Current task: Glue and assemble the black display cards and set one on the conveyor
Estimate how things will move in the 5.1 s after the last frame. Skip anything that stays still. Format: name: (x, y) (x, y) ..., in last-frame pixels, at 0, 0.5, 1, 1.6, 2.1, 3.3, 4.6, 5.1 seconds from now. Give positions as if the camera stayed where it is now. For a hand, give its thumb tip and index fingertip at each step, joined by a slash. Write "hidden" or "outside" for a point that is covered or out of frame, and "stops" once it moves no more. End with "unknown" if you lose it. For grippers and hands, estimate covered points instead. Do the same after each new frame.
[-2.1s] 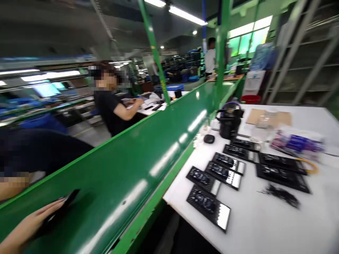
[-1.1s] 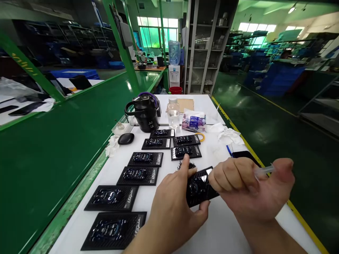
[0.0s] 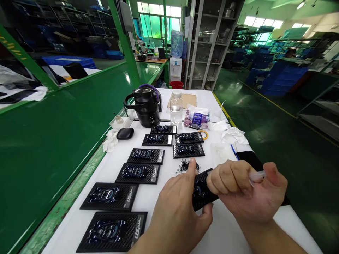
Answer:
black display card with model car: (200, 190) (200, 191) (198, 197) (180, 204) (176, 210) stops
clear glue syringe: (253, 176) (253, 177) (256, 146) (229, 148) stops
tiny black plastic part: hidden hidden hidden hidden hidden (177, 178) hidden (171, 207)
left hand: (200, 200)/(196, 160) (200, 201)/(197, 161) (193, 209)/(197, 173) (170, 212)/(182, 197) (156, 178)/(164, 166) (169, 177)/(172, 182) (168, 213)/(171, 223) (162, 216)/(168, 215)
right hand: (278, 159)/(253, 194) (272, 161)/(253, 193) (257, 138)/(248, 154) (187, 170)/(186, 173) (179, 171)/(176, 176) (183, 182)/(183, 180) (179, 220)/(183, 228) (177, 208)/(177, 211)

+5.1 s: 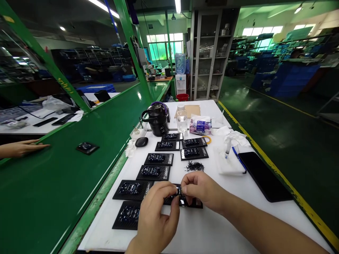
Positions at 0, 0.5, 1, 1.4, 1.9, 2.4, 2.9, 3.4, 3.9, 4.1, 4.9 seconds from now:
black display card with model car: (183, 198) (183, 194) (186, 199) (186, 199) (186, 194) (190, 195) stops
left hand: (173, 196)/(176, 194) (168, 197)/(173, 200) (183, 198)/(187, 198) (183, 199)/(188, 201) (113, 235)/(118, 237) (132, 222)/(138, 224) (135, 217)/(137, 221) (133, 216)/(132, 207) (134, 215)/(127, 202) stops
right hand: (183, 191)/(184, 194) (192, 198)/(185, 183) (201, 212)/(189, 195) (202, 211)/(188, 194) (189, 216)/(176, 208) (155, 231)/(144, 215) (152, 231)/(141, 218) (153, 229)/(141, 217) (151, 232)/(141, 218) (152, 231)/(141, 217) (154, 232)/(142, 218)

